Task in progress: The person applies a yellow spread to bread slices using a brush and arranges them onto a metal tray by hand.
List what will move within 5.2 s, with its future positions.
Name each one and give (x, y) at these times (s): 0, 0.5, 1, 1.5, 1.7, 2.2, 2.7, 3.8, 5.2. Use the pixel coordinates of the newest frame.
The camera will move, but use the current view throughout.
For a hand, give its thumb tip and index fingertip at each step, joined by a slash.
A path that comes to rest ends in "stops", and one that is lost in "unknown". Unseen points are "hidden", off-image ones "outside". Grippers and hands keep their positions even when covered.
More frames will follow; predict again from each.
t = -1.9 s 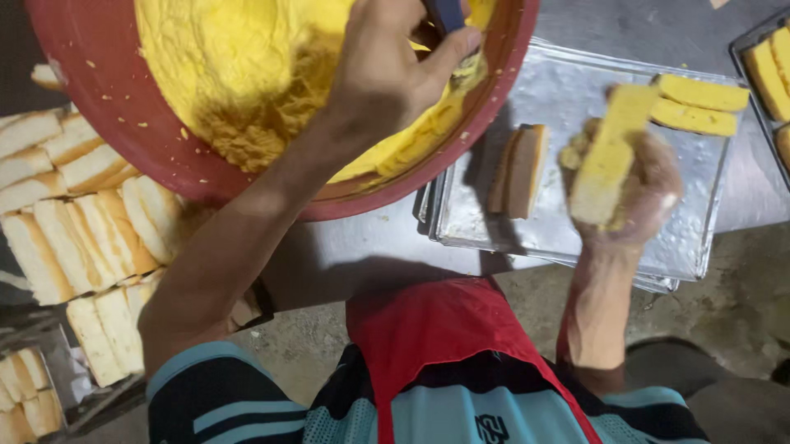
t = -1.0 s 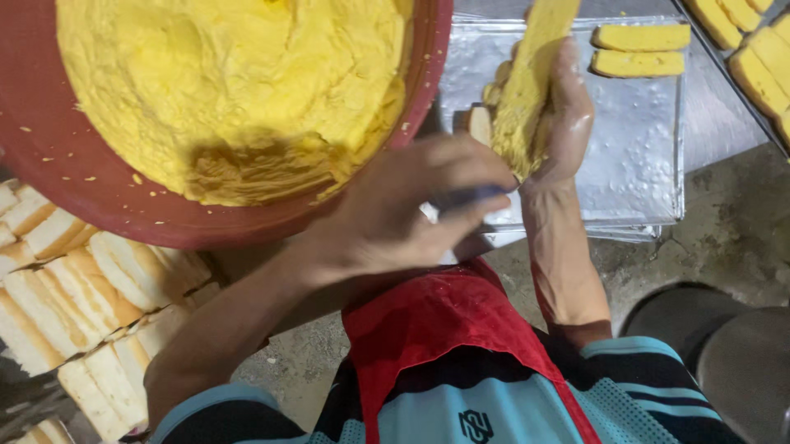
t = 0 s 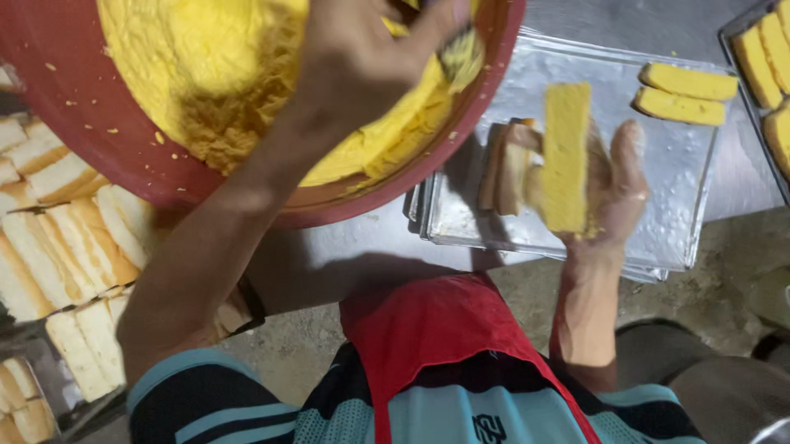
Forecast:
blue-handled brush: (442, 22) (388, 72) (543, 220) (514, 118) (519, 17) (547, 258) hidden (587, 263) (473, 81)
long bread slice: (565, 158) (604, 145) (577, 134) (560, 139) (555, 150) (608, 129) (593, 167) (610, 147) (663, 150)
left hand: (441, 22)/(430, 21) (405, 66)/(409, 67) (553, 199)/(579, 175) (545, 148)/(550, 123) (540, 29)/(539, 30) (557, 264)/(582, 244) unknown
right hand: (623, 136)/(559, 117) (651, 145)/(613, 107) (616, 108)/(570, 87) (596, 112)/(553, 95) (592, 118)/(548, 97) (654, 101)/(613, 65) (680, 137)/(597, 94) (648, 124)/(619, 103) (657, 162)/(694, 120)

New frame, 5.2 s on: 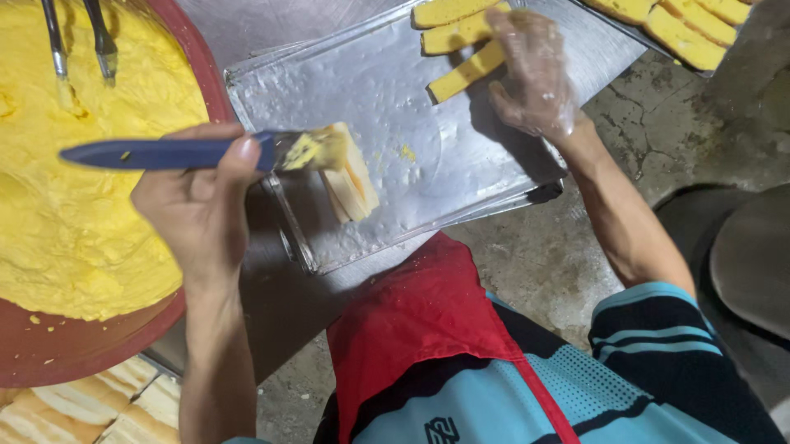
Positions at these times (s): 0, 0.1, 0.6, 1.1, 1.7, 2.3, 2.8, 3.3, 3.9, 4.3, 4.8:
blue-handled brush: (210, 153) (189, 171) (217, 204) (63, 319) (167, 148) (138, 198) (138, 125) (113, 146) (151, 195) (268, 218) (166, 130)
long bread slice: (472, 70) (473, 74) (481, 61) (438, 72) stops
long bread slice: (344, 183) (344, 183) (344, 183) (336, 165) (359, 124) (287, 186) (249, 204) (289, 196) (299, 177) (239, 187) (252, 187)
left hand: (246, 145)/(237, 138) (227, 160)/(218, 154) (241, 194)/(234, 189) (80, 302)/(75, 295) (185, 154)/(180, 156) (146, 190)/(154, 174) (211, 162)/(203, 149) (118, 139)/(119, 133) (155, 192)/(164, 180) (291, 226)/(290, 207) (227, 142)/(216, 134)
right hand: (491, 76)/(481, 26) (482, 89)/(482, 51) (495, 72)/(503, 50) (368, 175)/(365, 129) (418, 112)/(401, 89) (370, 116)/(334, 109) (334, 123)/(299, 116) (376, 112)/(336, 113) (394, 84)/(347, 101) (331, 82)/(286, 88) (325, 108)/(290, 109)

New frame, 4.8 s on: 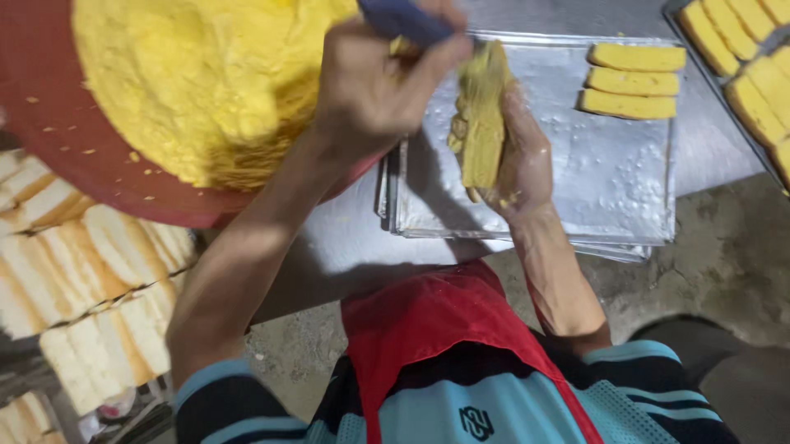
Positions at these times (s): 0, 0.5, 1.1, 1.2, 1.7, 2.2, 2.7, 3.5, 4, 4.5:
blue-handled brush: (426, 31) (388, 23) (341, 69) (359, 67) (457, 23) (481, 227) (466, 205) (479, 186) (440, 45) (455, 26)
long bread slice: (484, 117) (515, 140) (562, 138) (532, 137) (494, 120) (505, 113) (501, 111) (514, 127) (515, 149) (554, 174)
left hand: (465, 70)/(464, 58) (367, 5)/(378, 3) (351, 64)/(355, 69) (369, 63)/(375, 55) (477, 75)/(480, 59) (494, 199)/(514, 183) (484, 221)/(491, 178) (504, 210)/(522, 196) (467, 74)/(463, 56) (478, 32)/(475, 22)
right hand: (519, 89)/(477, 75) (565, 111)/(492, 107) (590, 117)/(558, 97) (565, 113)/(523, 85) (522, 91)/(482, 88) (544, 74)/(510, 42) (543, 81)/(519, 48) (541, 114)/(492, 90) (532, 133)/(501, 90) (561, 165)/(560, 134)

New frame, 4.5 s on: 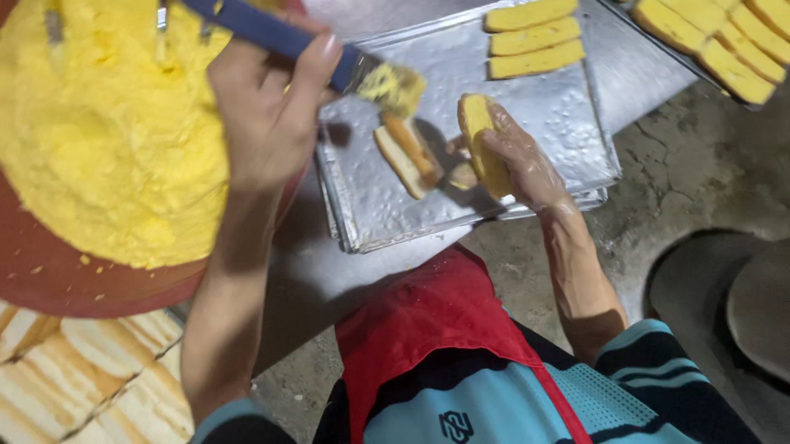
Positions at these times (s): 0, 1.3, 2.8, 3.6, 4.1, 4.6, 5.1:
blue-handled brush: (302, 47) (202, 181) (363, 188) (381, 217) (393, 235) (360, 238) (326, 218)
long bread slice: (485, 146) (537, 97) stops
long bread slice: (413, 148) (405, 136) (373, 133) (369, 159) (374, 121) (377, 131) (367, 145)
left hand: (327, 46)/(322, 36) (240, 172)/(233, 167) (382, 195)/(381, 170) unknown
right hand: (486, 136)/(485, 102) (414, 165)/(426, 123) (436, 96)/(405, 78) (412, 117)/(385, 88) (437, 77)/(395, 85) (437, 78)/(381, 78) (441, 90)/(392, 89)

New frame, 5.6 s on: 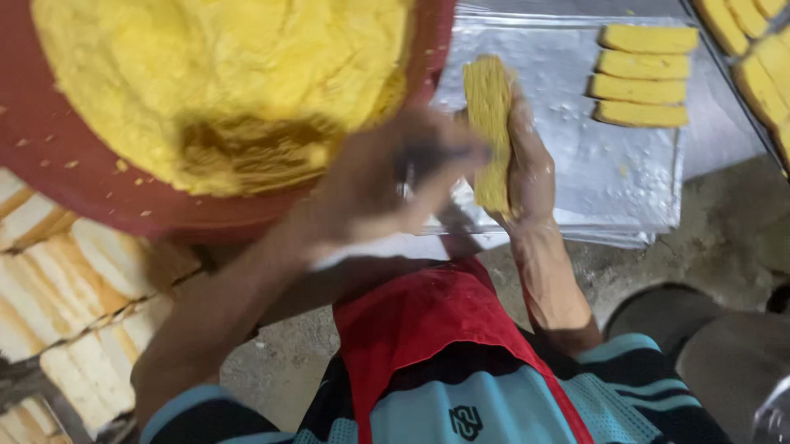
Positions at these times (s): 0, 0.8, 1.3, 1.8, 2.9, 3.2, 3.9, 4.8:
blue-handled brush: (444, 157) (323, 75) (492, 200) (475, 223) (462, 135) (458, 106) (469, 184) (509, 101)
long bread slice: (490, 133) (549, 126) (507, 113) (495, 115) (499, 137) (499, 129) (524, 108) (508, 122)
left hand: (469, 167)/(478, 152) (332, 65)/(338, 66) (504, 186)/(510, 170) (488, 200)/(497, 186) unknown
right hand: (533, 113)/(507, 81) (587, 109)/(561, 88) (538, 83)/(504, 65) (535, 69)/(497, 39) (532, 107)/(494, 72) (524, 98)/(482, 68) (555, 88)/(537, 67) (537, 113)/(517, 78)

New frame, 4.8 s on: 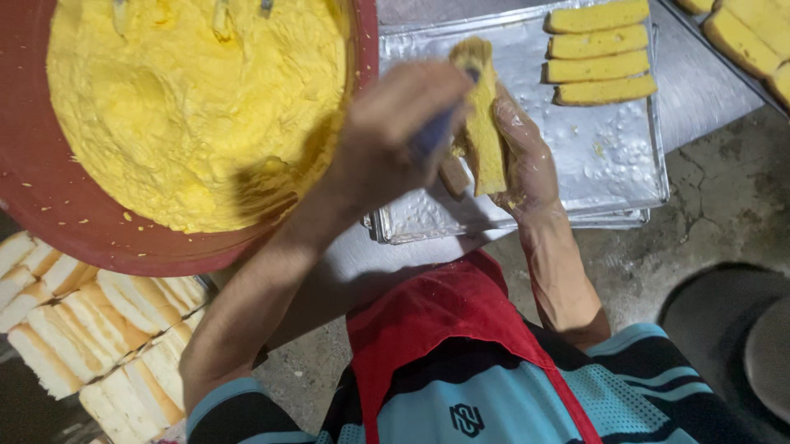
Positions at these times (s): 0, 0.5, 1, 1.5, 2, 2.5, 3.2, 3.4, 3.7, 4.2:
blue-handled brush: (451, 105) (461, 215) (343, 195) (332, 206) (165, 232) (301, 79) (306, 98) (267, 105) (329, 112) (417, 203)
long bread slice: (483, 121) (518, 126) (578, 148) (607, 126) (589, 129) stops
long bread slice: (452, 170) (452, 170) (452, 170) (452, 170) (426, 140) (482, 138) (453, 128) (459, 133) (415, 146) (421, 129)
left hand: (462, 113)/(463, 91) (460, 229)/(480, 200) (379, 192)/(371, 171) (361, 205)/(353, 195) (213, 215)/(198, 203) (327, 87)/(318, 81) (325, 99)/(323, 92) (277, 94)/(290, 97) (350, 121)/(353, 103) (424, 199)/(428, 163)
right hand: (503, 108)/(482, 77) (554, 103)/(534, 74) (606, 171)/(620, 159) (612, 145)/(610, 147) (429, 160)/(445, 115) (523, 130)/(503, 93) (508, 104)/(472, 80) (508, 102)/(471, 83) (467, 110)/(430, 103) (466, 98)/(429, 89)

